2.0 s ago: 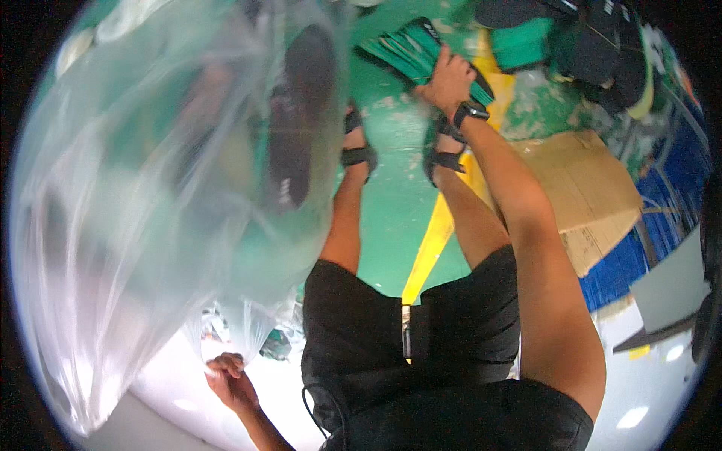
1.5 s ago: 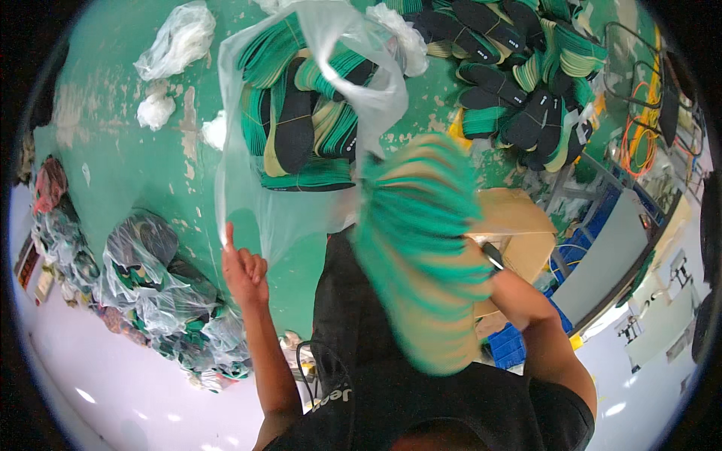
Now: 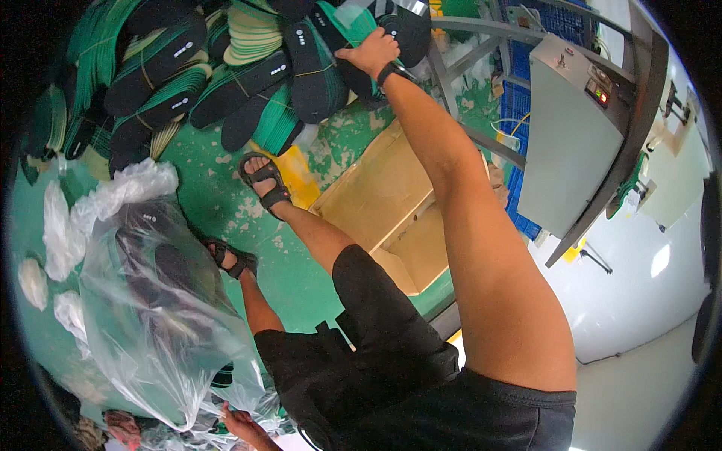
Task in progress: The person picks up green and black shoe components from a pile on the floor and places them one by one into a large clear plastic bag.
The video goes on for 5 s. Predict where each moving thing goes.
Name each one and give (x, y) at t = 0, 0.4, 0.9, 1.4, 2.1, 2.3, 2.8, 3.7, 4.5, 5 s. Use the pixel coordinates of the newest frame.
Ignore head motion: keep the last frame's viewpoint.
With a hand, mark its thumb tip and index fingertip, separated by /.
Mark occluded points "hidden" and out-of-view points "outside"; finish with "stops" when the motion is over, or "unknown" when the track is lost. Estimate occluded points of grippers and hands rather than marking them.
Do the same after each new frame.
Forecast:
large clear plastic bag: (164, 310) (163, 326) (153, 361) (169, 344) (164, 310) (163, 312) (159, 310) (160, 370) (175, 376) (158, 374)
bundle of green and black insoles: (355, 34) (269, 243) (210, 435) (165, 383) hidden hidden hidden hidden hidden hidden
bundle of green and black insoles: (314, 68) (314, 68) (314, 68) (314, 68) (319, 72) (317, 74) (309, 99) (171, 358) (180, 368) (180, 368)
left hand: (224, 409)/(225, 402) (220, 434)/(213, 422) (221, 431)/(212, 416) (226, 430)/(219, 415) (228, 417)/(227, 408) (226, 418)/(225, 409) (224, 436)/(224, 425) (220, 436)/(211, 419) (248, 425)/(253, 418) (215, 433)/(215, 425)
right hand: (337, 54)/(383, 28) (313, 227)/(318, 151) (225, 439)/(196, 411) (178, 371)/(139, 336) (307, 77)/(352, 48) (305, 67)/(353, 30) (302, 114)/(328, 57) (169, 376)/(151, 342) (247, 425)/(254, 416) (172, 422)/(177, 408)

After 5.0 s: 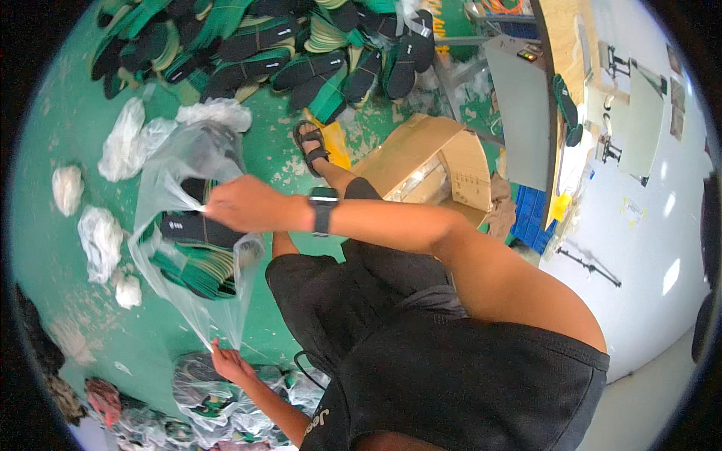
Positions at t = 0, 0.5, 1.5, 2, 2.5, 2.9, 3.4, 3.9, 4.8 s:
large clear plastic bag: (197, 225) (203, 218) (197, 223) (213, 216) (195, 237) (205, 248) (203, 238) (199, 232) (217, 212)
bundle of green and black insoles: (363, 74) (371, 81) (362, 129) (348, 120) (201, 270) (190, 251) (219, 229) stops
left hand: (214, 347)/(216, 339) (239, 320)/(243, 317) (230, 326)/(241, 326) (221, 355)/(217, 345) (219, 343)/(214, 324) (227, 346)/(223, 329) (235, 350)/(232, 333) (231, 343)/(233, 329) (236, 336)/(241, 330)
right hand: (210, 212)/(219, 212) (382, 66)/(380, 78) (350, 131)/(373, 125) (334, 125)/(346, 112) (209, 316)/(192, 272) (162, 244)/(169, 248) (221, 282)/(200, 246) (215, 285)/(215, 266) (272, 154)/(268, 158)

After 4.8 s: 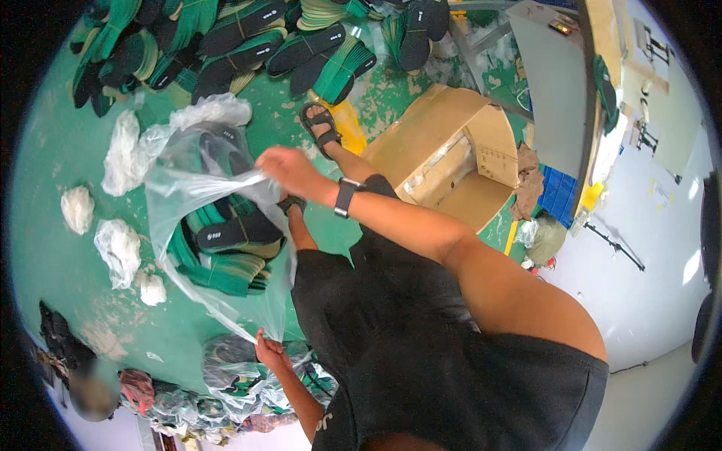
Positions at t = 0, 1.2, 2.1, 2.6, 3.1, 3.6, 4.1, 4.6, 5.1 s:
large clear plastic bag: (220, 225) (209, 228) (206, 248) (209, 259) (211, 263) (207, 270) (213, 263) (209, 264) (200, 265)
bundle of green and black insoles: (342, 70) (359, 83) (235, 304) (221, 281) (219, 272) (219, 272) (229, 259) (242, 231) (222, 227)
left hand: (257, 336)/(261, 330) (253, 331)/(266, 331) (249, 344)/(247, 325) (249, 346)/(249, 326) (248, 344)/(250, 326) (241, 318)/(238, 305) (241, 264)/(224, 252) (258, 233)/(223, 239) (245, 220)/(216, 243)
right hand: (263, 164)/(260, 168) (350, 79)/(374, 75) (264, 328)/(237, 286) (236, 298)/(218, 260) (241, 249)/(223, 240) (251, 275)/(271, 284) (217, 254)/(231, 270) (193, 264)/(198, 273) (206, 269)/(212, 271)

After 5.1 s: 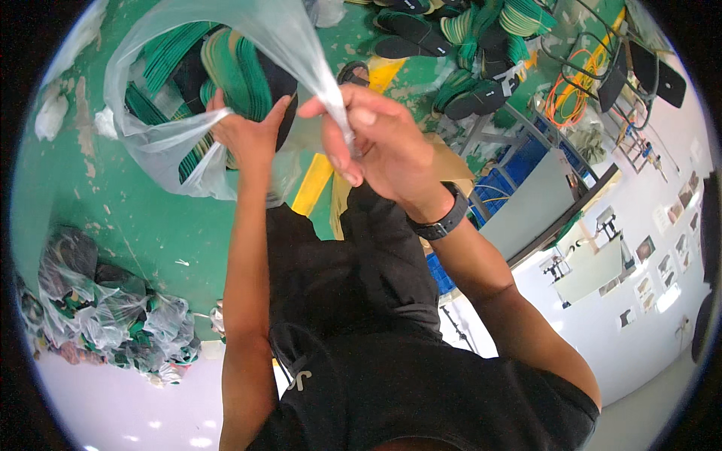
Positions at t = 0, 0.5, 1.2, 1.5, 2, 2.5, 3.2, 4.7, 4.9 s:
large clear plastic bag: (214, 90) (203, 90) (214, 80) (215, 83) (227, 78) (238, 84) (248, 78) (234, 82) (195, 103)
bundle of green and black insoles: (246, 81) (247, 89) (248, 98) (248, 98) (248, 98) (248, 98) hidden hidden hidden
bundle of green and black insoles: hidden hidden (510, 6) (503, 13) (369, 81) (211, 110) stops
bundle of green and black insoles: hidden hidden hidden hidden hidden hidden hidden outside (315, 14)
left hand: (284, 99)/(221, 90) (135, 279)/(145, 284) (159, 270)/(163, 280) (165, 268)/(175, 271) (166, 258)/(160, 236) (150, 276)/(151, 249) (118, 262)/(127, 252) (220, 155)/(218, 142) (166, 225)/(174, 201)
right hand: (364, 106)/(305, 113) (274, 128)/(266, 133) (513, 19)/(515, 46) (516, 8)/(519, 19) (398, 99)/(421, 43) (345, 70)/(400, 46) (374, 84)/(364, 106) (461, 38)/outside (353, 116)/outside

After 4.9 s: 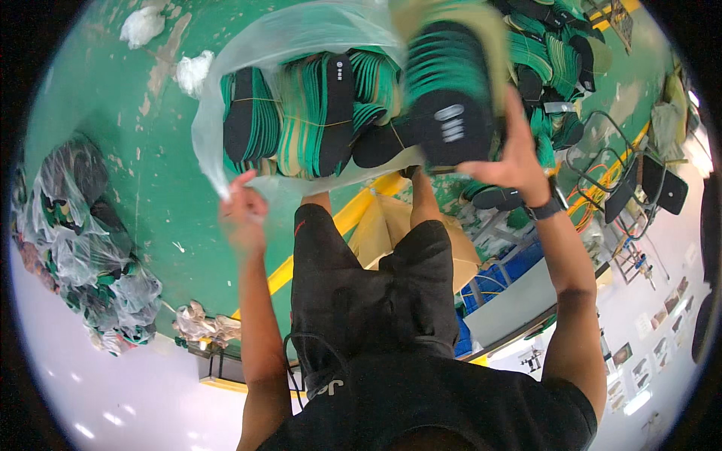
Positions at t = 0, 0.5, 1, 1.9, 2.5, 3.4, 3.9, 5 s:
large clear plastic bag: (316, 101) (327, 118) (330, 103) (305, 99) (304, 99) (304, 105) (306, 110) (316, 117)
bundle of green and black insoles: (453, 90) (272, 89) (292, 71) stops
bundle of green and black insoles: hidden hidden hidden hidden (487, 75) (505, 74) (494, 71) (497, 94)
left hand: (235, 186)/(250, 171) (199, 211)/(207, 178) (211, 202)/(215, 190) (254, 206)/(244, 197) (253, 206)/(244, 199) (245, 211)/(244, 206) (249, 212)/(246, 211) (190, 237)/(198, 242)
right hand: (462, 166)/(487, 80) (259, 103)/(269, 83) (440, 179)/(444, 166) (472, 86)/(492, 89) (473, 83)/(490, 85) (508, 68)/(509, 73) (492, 72)/(506, 71) (498, 89)/(518, 81)

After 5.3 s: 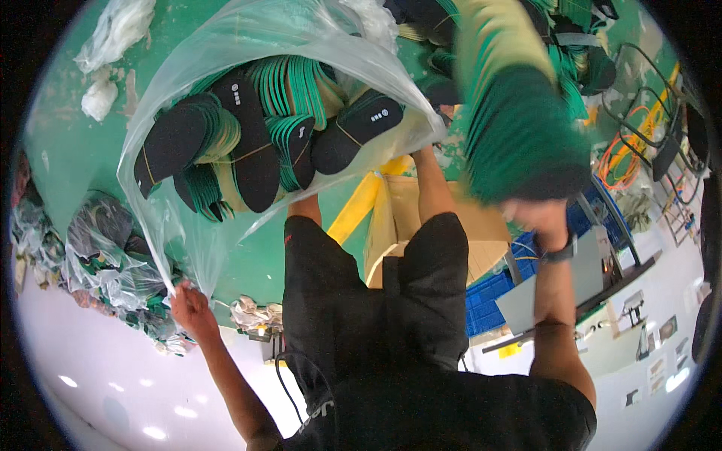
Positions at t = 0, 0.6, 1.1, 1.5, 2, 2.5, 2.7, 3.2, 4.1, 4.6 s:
large clear plastic bag: (271, 124) (258, 128) (250, 153) (186, 236) (243, 154) (231, 126) (234, 111) (230, 122) stops
bundle of green and black insoles: (519, 118) (291, 105) (285, 140) hidden hidden hidden hidden hidden hidden hidden
bundle of green and black insoles: (525, 152) (525, 152) (525, 152) (525, 152) (525, 152) (525, 152) (520, 154) (511, 139) (525, 149) (525, 149)
left hand: (175, 289)/(186, 284) (166, 287)/(179, 275) (198, 281)/(204, 284) (142, 309)/(151, 310) (129, 262)/(135, 259) (178, 248)/(178, 243) (185, 225)/(182, 227) (185, 239)/(179, 241) (193, 230)/(195, 233) (222, 236)/(210, 233)
right hand: (498, 184)/(512, 110) (301, 110)/(331, 61) (340, 232)/(345, 229) (226, 286)/(247, 278) (300, 182)/(311, 182) (497, 157)/(501, 167) (526, 156)/(522, 161) (507, 134)/(517, 161) (493, 129)/(500, 121) (456, 84)/(469, 69)

